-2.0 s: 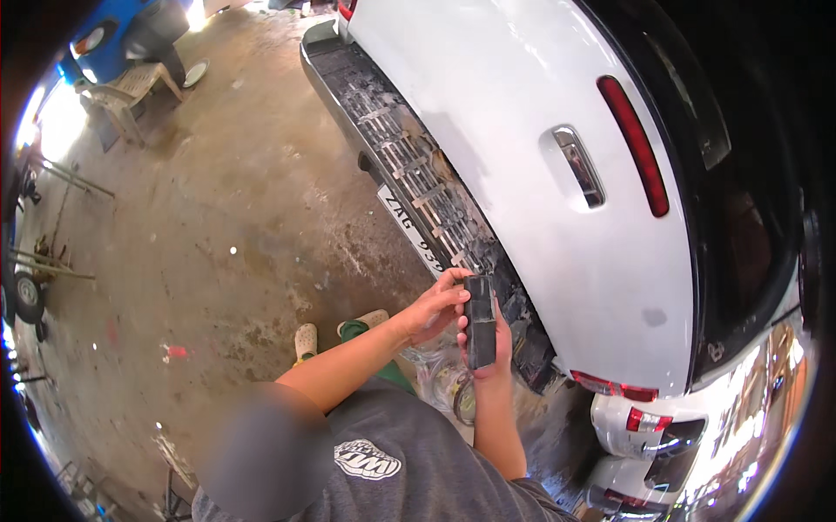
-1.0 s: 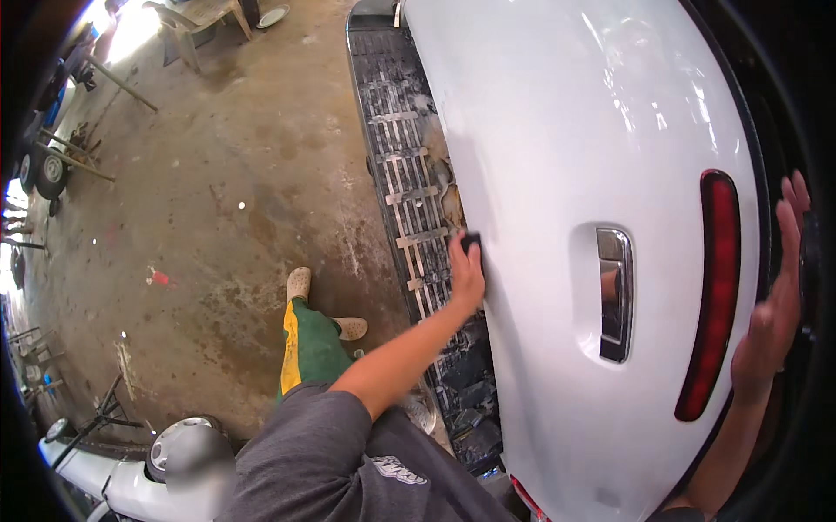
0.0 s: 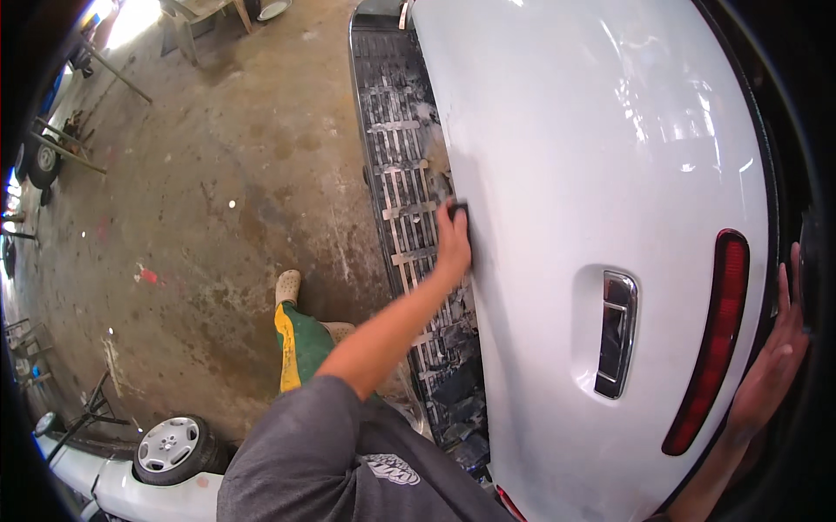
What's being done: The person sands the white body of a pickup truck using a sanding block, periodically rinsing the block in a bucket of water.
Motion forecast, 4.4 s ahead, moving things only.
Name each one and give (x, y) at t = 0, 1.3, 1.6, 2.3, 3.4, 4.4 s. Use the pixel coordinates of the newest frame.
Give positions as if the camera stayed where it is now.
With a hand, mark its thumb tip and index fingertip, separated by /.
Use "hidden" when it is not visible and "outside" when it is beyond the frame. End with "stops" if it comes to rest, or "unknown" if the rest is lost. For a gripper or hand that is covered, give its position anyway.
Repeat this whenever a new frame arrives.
black sandpaper sheet: (460, 224) (450, 162) (461, 213) (460, 205) (439, 341) (385, 351)
thick gray sanding block: (460, 228) (452, 168) (464, 221) (460, 213) (416, 324) (454, 407)
left hand: (465, 227)/(454, 213) (456, 168)/(445, 157) (463, 199)/(454, 185) (461, 201)/(452, 187) (445, 314)/(462, 318) (380, 355)/(396, 336)
right hand: (773, 362)/(797, 261) (769, 356)/(798, 277) (753, 344)/(796, 276) (762, 352)/(782, 275) (552, 433)/(597, 405) (418, 400)/(421, 403)

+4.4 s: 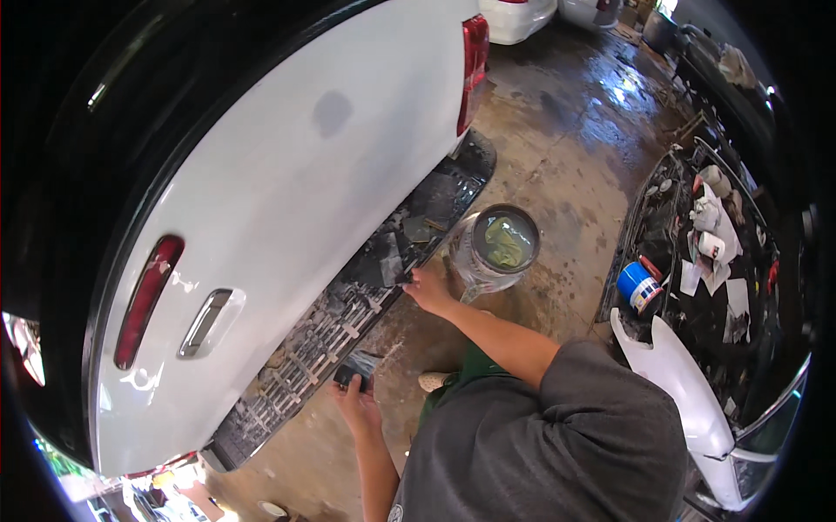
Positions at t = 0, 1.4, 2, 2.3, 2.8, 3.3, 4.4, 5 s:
black sandpaper sheet: (353, 373) (486, 246) (481, 251) (478, 253) (504, 297) (518, 361) (285, 386) (277, 342)
thin black sanding block: (405, 278) (491, 239) (544, 224) (523, 239) (514, 307) (522, 370) (284, 390) (276, 345)
left hand: (356, 378)/(340, 372) (483, 245)/(476, 245) (489, 260)/(486, 261) (482, 252)/(480, 252) (495, 293)/(503, 293) (515, 360)/(521, 358) (188, 409)/(200, 396) (131, 404)/(130, 379)
right hand: (405, 287)/(414, 273) (495, 244)/(496, 239) (539, 218)/(540, 222) (525, 245)/(529, 241) (503, 320)/(521, 296) (511, 381)/(536, 361) (280, 387)/(291, 373) (272, 346)/(289, 337)

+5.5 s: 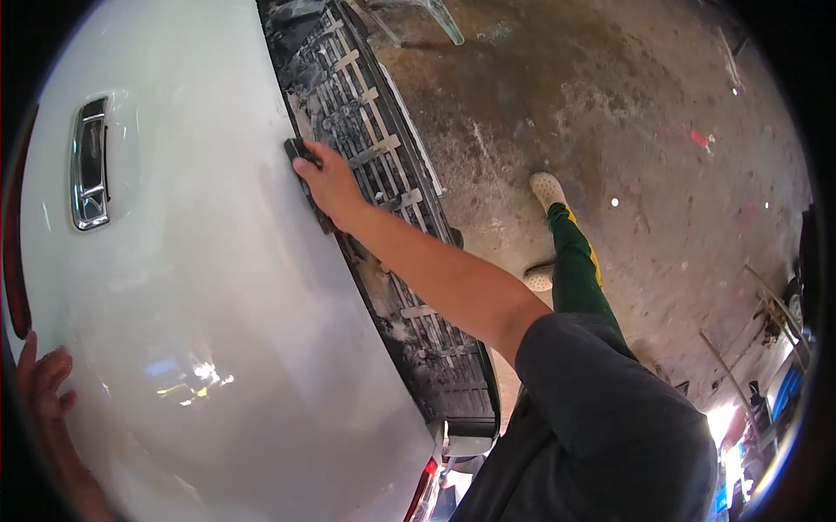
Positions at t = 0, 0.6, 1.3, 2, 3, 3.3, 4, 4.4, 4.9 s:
black sandpaper sheet: (302, 170) (303, 157) (342, 286) (299, 170) (329, 269) (301, 201) (354, 320) (320, 251) (300, 185)
thin black sanding block: (306, 177) (305, 162) (345, 290) (300, 174) (331, 271) (302, 204) (356, 323) (322, 253) (302, 188)
right hand: (302, 180)/(312, 156) (297, 155)/(307, 133) (337, 283)/(335, 251) (299, 179)/(304, 155) (324, 264)/(328, 234) (302, 207)/(307, 183) (348, 315)/(349, 287) (318, 253)/(322, 226) (299, 185)/(304, 165)

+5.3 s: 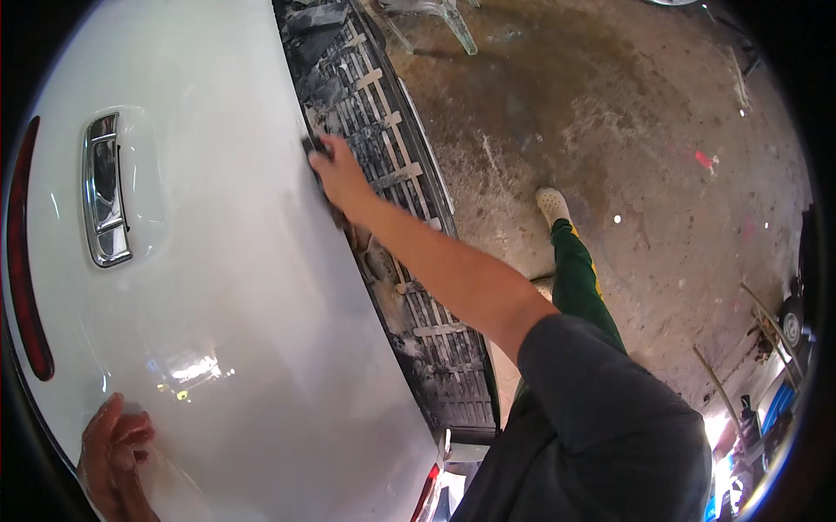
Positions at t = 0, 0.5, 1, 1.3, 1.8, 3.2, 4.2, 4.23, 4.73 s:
black sandpaper sheet: (317, 157) (323, 192) (330, 241) (314, 200) (459, 285) (712, 216) (595, 31) (575, 17) outside
thin black sanding block: (319, 161) (324, 194) (331, 244) (316, 203) (460, 288) (712, 220) (597, 34) (577, 20) outside
left hand: (112, 446)/(110, 396) (120, 449)/(114, 403) (123, 454)/(124, 410) (113, 433)/(107, 387) (268, 399)/(243, 356) (373, 334)/(343, 288) (394, 195)/(366, 177) (402, 163)/(378, 150) outside
right hand: (314, 169)/(319, 154) (323, 204)/(327, 183) (335, 247)/(336, 218) (319, 211)/(322, 183) (466, 299)/(458, 268) (713, 203)/(715, 192) (597, 20)/(590, 17) (575, 1)/outside outside

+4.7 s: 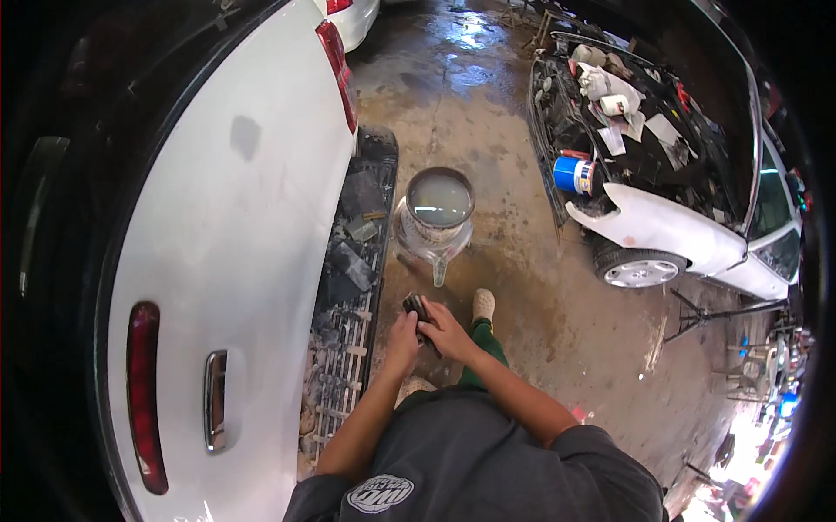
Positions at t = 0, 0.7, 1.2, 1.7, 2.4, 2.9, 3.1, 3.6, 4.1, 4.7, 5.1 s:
black sandpaper sheet: (415, 315) (421, 221) (435, 223) (416, 337) (419, 478) (431, 509) outside outside (355, 500) (339, 442) (305, 466)
thick gray sanding block: (350, 265) (350, 265) (350, 265) (353, 305) (361, 370) (420, 517) outside outside (352, 501) (340, 443) (306, 468)
thin black sanding block: (419, 317) (444, 204) (447, 179) (343, 254) hidden hidden hidden hidden hidden hidden hidden
left hand: (412, 312)/(420, 308) (428, 225)/(423, 226) (429, 226)/(427, 230) (413, 341)/(408, 337) (419, 484)/(408, 479) (431, 518)/(417, 512) outside outside (348, 510)/(338, 504) (283, 473)/(267, 449) outside/(209, 516)
right hand: (422, 322)/(425, 295) (442, 210)/(448, 205) (436, 187)/(433, 179) (343, 282)/(340, 250) (366, 377)/(355, 363) (439, 503)/(398, 514) (437, 511)/outside outside (341, 490)/(332, 488) (338, 450)/(337, 424) (301, 470)/(309, 448)

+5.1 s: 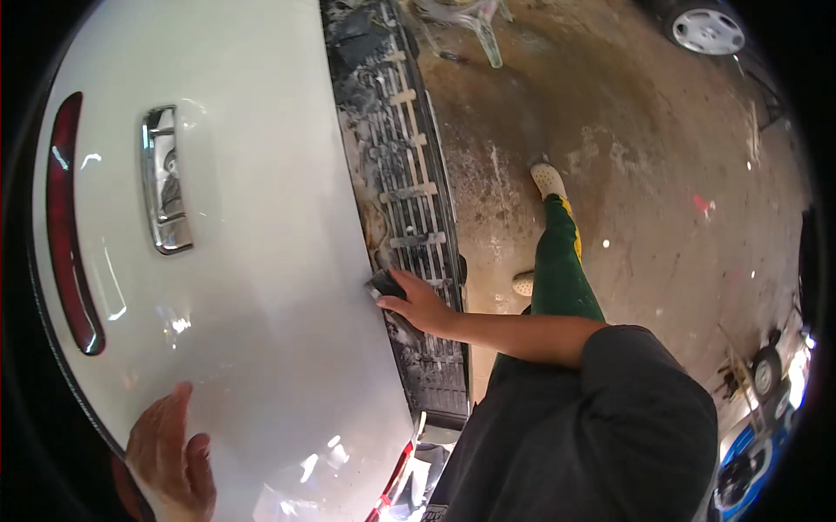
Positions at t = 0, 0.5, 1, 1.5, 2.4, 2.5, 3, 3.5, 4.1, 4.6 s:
black sandpaper sheet: (389, 295) (357, 264) (340, 178) (335, 165) (339, 214) (332, 136) (333, 185) (344, 242) (343, 229) (378, 335)
thick gray sanding block: (391, 298) (359, 268) (344, 184) (339, 170) (341, 216) (334, 139) (335, 187) (346, 245) (346, 232) (382, 336)
left hand: (195, 435)/(179, 390) (179, 481)/(151, 422) (159, 466)/(126, 407) (171, 460)/(141, 409) (166, 461)/(145, 420) (166, 456)/(143, 415) (174, 460)/(147, 416) (173, 450)/(148, 404) (169, 447)/(142, 404) (152, 435)/(132, 393)
right hand: (381, 299)/(390, 268) (355, 272)/(364, 238) (338, 187)/(348, 165) (332, 171)/(342, 152) (338, 221)/(348, 190) (329, 135)/(338, 117) (332, 188)/(340, 167) (342, 251)/(352, 220) (342, 235)/(353, 205) (378, 347)/(380, 314)

